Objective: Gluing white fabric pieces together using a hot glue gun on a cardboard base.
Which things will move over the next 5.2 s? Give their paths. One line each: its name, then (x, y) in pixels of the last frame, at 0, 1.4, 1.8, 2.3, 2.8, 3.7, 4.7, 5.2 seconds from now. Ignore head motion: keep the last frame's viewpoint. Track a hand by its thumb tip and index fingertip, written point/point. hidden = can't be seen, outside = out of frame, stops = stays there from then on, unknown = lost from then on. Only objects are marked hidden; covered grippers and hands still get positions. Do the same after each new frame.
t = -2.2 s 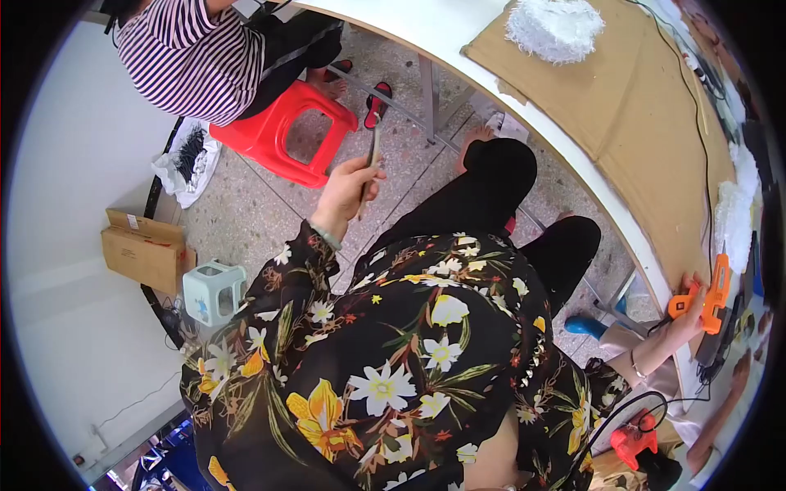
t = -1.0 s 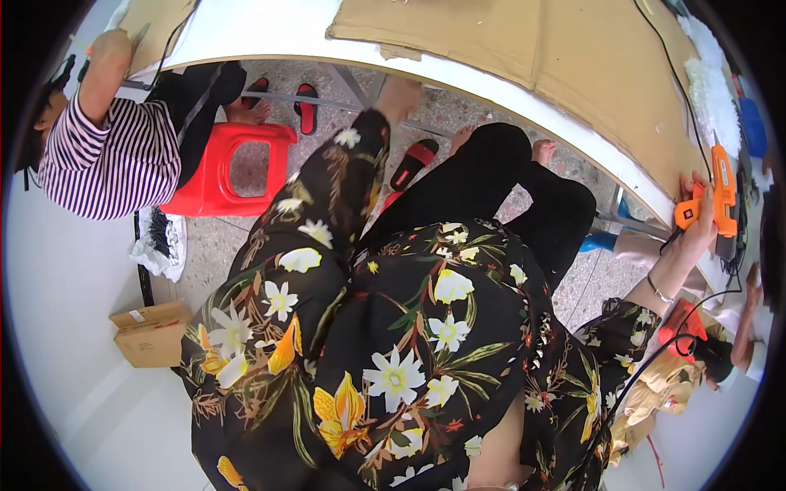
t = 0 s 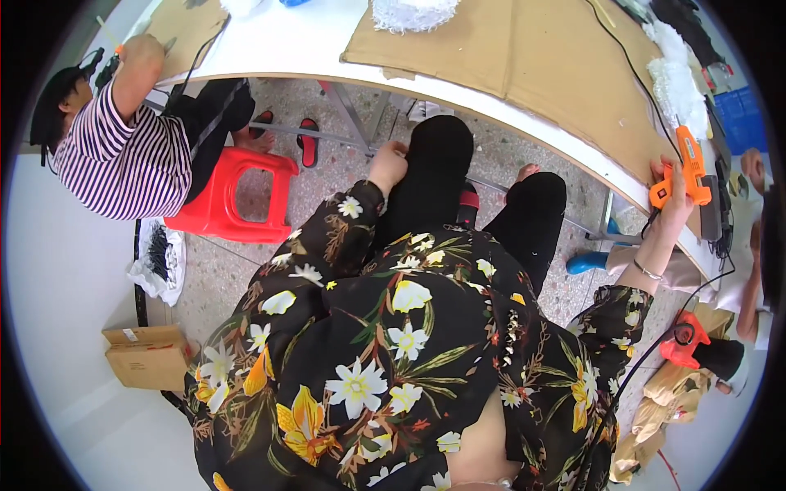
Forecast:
orange hot glue gun: (689, 172) (687, 190) (687, 187) (685, 191) (691, 195) (688, 183) (666, 132) (638, 97)
fluffy white fabric bundle: (415, 11) (415, 11) outside outside outside stops
left hand: (403, 157)/(405, 151) outside (416, 24)/outside outside outside outside (632, 36)/(630, 47) (622, 44)/(620, 55)
right hand: (677, 164)/(675, 155) (665, 193)/(669, 179) (666, 191)/(669, 177) (665, 195)/(667, 184) (670, 199)/(671, 191) (670, 183)/(673, 170) (668, 151)/(679, 142) (664, 129)/(668, 91)

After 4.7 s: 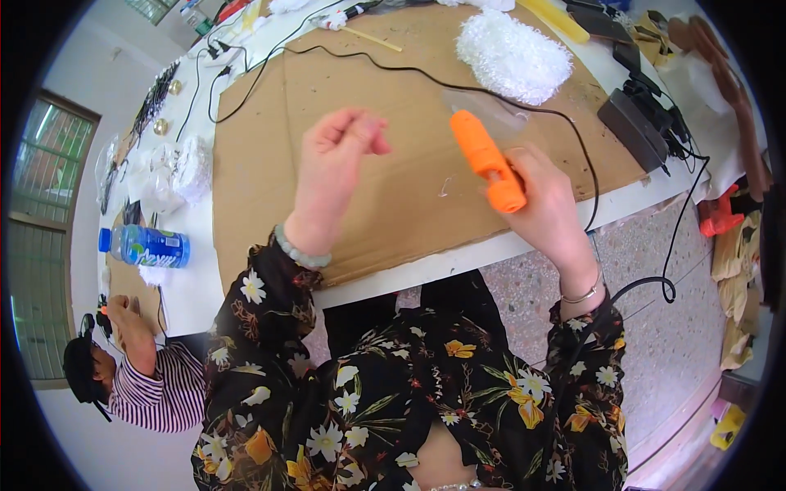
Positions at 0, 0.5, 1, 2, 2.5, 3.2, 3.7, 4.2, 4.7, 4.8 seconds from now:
orange hot glue gun: (488, 162) (435, 190) stops
left hand: (380, 122)/(391, 128) (373, 151)/(385, 154) (397, 170)/(404, 172) (391, 172)/(402, 175) (394, 177)/(394, 180) (383, 170)/(390, 176) (386, 173)/(393, 180) (390, 177)/(400, 183) (354, 179)/(367, 180) (350, 181)/(364, 182)
right hand: (500, 182)/(506, 161) (464, 194)/(442, 152) (409, 172)/(410, 164) (410, 177)/(407, 167) (411, 180)/(407, 174) (399, 176)/(395, 171) (402, 176)/(400, 170) (407, 179)/(406, 174) (567, 263)/(568, 275) (552, 296)/(549, 292)

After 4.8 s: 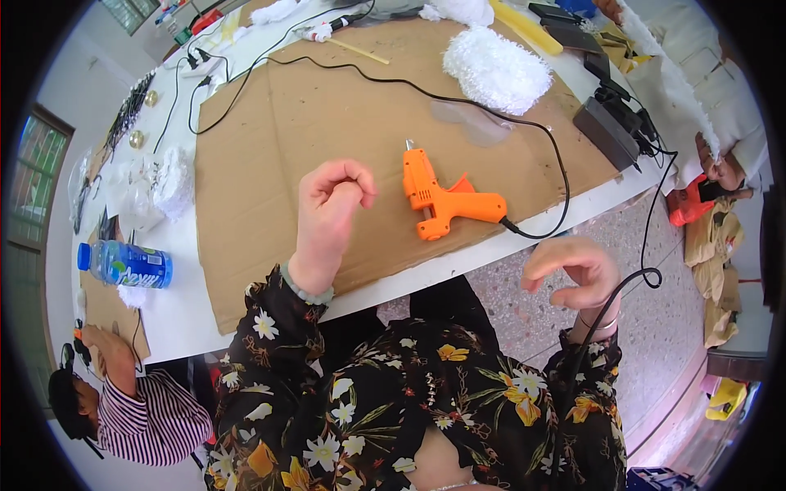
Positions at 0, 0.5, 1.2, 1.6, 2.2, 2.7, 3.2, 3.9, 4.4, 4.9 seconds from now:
white wing-shaped fabric piece: hidden (513, 69) (497, 73) (523, 50) (381, 152) (293, 165) (327, 232) (321, 221) (321, 220) (309, 214)
left hand: (352, 192)/(368, 193) (422, 93)/(425, 88) (464, 34)/(480, 22) (473, 61)/outside (374, 146)/(341, 59) (265, 167)/(245, 126) (283, 241)/(243, 196) (277, 202)/(281, 181) (314, 240)/(322, 224) (300, 231)/(281, 189)
right hand: (553, 290)/(550, 287) (561, 172)/(555, 161) (527, 52)/(530, 54) (548, 8)/(529, 6) (359, 93)/(366, 91) (333, 180)/(330, 168) (348, 194)/(348, 186) (353, 180)/(359, 163) (365, 211)/(345, 205) (385, 198)/(363, 172)

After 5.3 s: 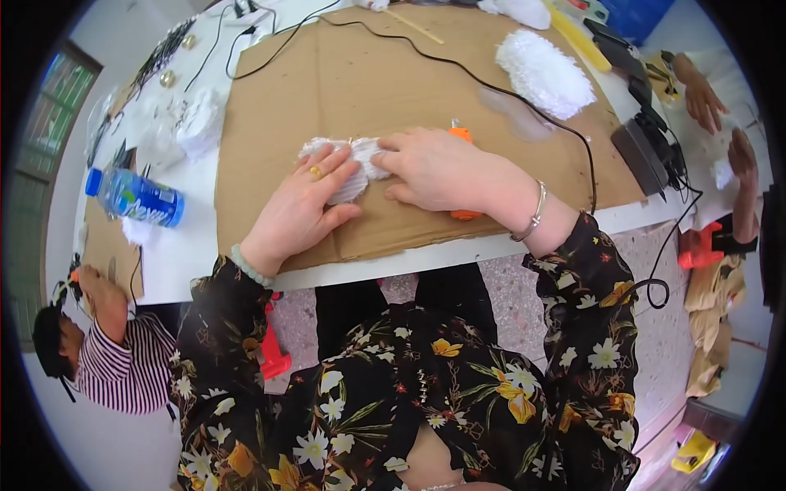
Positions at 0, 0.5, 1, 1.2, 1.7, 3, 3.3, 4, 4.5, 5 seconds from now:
white wing-shaped fabric piece: (348, 166) (333, 148) stops
clear plastic wing cutout: hidden (506, 113) (506, 113) (506, 113) (505, 131) (556, 115) (540, 114) (525, 105) (550, 125) (533, 122)
left hand: (354, 209)/(353, 162) (344, 156)/(348, 117) (436, 116)/(439, 91) (461, 108)/(469, 92) (486, 125)/(499, 106) (540, 105)/(540, 102) (524, 78)/(522, 79) (532, 77)/(516, 74) (559, 114)/(539, 95) (544, 58)/(531, 44)
right hand: (401, 187)/(385, 161) (525, 137)/(525, 118) (521, 146)/(522, 125) (519, 150)/(517, 129) (519, 162)/(522, 139) (586, 102)/(571, 100) (564, 100)/(560, 95) (534, 130)/(534, 118) (575, 82)/(554, 81) (613, 113)/(603, 127)

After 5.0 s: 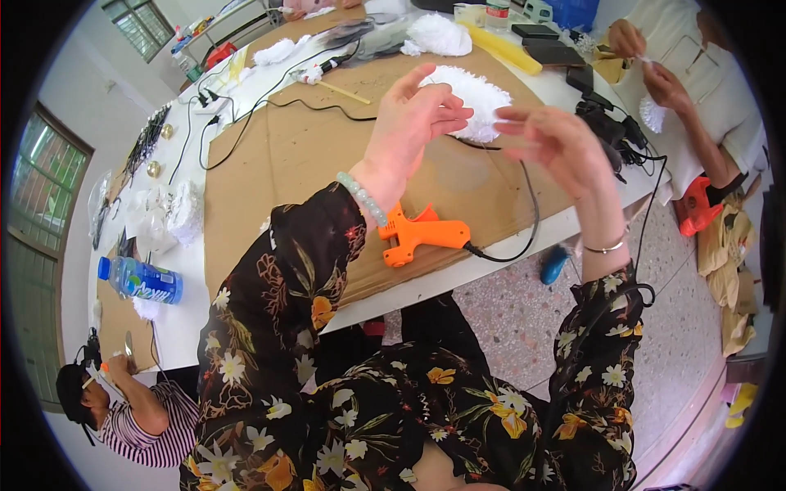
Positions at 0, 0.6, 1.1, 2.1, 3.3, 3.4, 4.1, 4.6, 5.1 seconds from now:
clear plastic wing cutout: (452, 153) (456, 155) (449, 160) (280, 217) (313, 246) (313, 246) (314, 245) (314, 240) (312, 248)
clear plastic wing cutout: hidden (508, 196) (509, 187) hidden (427, 167) stops
left hand: (445, 87)/(440, 74) (430, 129)/(432, 110) (419, 142)/(420, 130) (245, 207)/(254, 192) (289, 235)/(296, 228) (287, 235)/(295, 227) (288, 237)/(295, 230) (288, 241)/(293, 233) (286, 248)/(287, 239)
right hand: (534, 113)/(528, 132) (489, 127)/(482, 136) (513, 117)/(504, 130) (403, 198)/(381, 176) (380, 244)/(346, 226) (380, 243)/(347, 225) (377, 241)/(345, 226) (372, 243)/(353, 229) (376, 244)/(349, 232)

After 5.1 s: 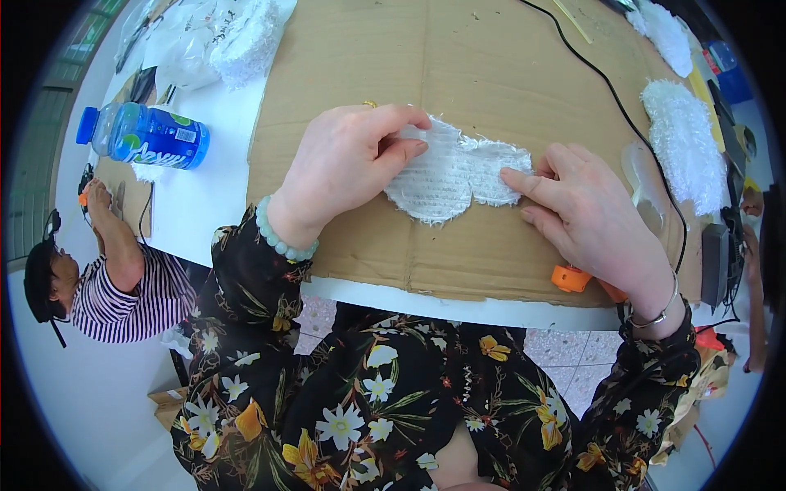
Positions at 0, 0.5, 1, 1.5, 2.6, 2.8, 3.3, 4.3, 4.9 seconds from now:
left hand: (414, 145)/(419, 132) (409, 132)/(418, 113) (415, 135)/(417, 116) (382, 138)/(382, 126) (417, 166)/(422, 145) (387, 118)/(390, 106) (405, 121)/(408, 102) (396, 134)/(396, 121) (398, 137)/(398, 123)
right hand: (539, 212)/(516, 178) (541, 208)/(521, 175) (542, 206)/(521, 178) (538, 201)/(523, 178) (536, 197)/(519, 173) (539, 199)/(523, 177) (539, 198)/(522, 175) (596, 192)/(578, 177) (576, 195)/(545, 176)

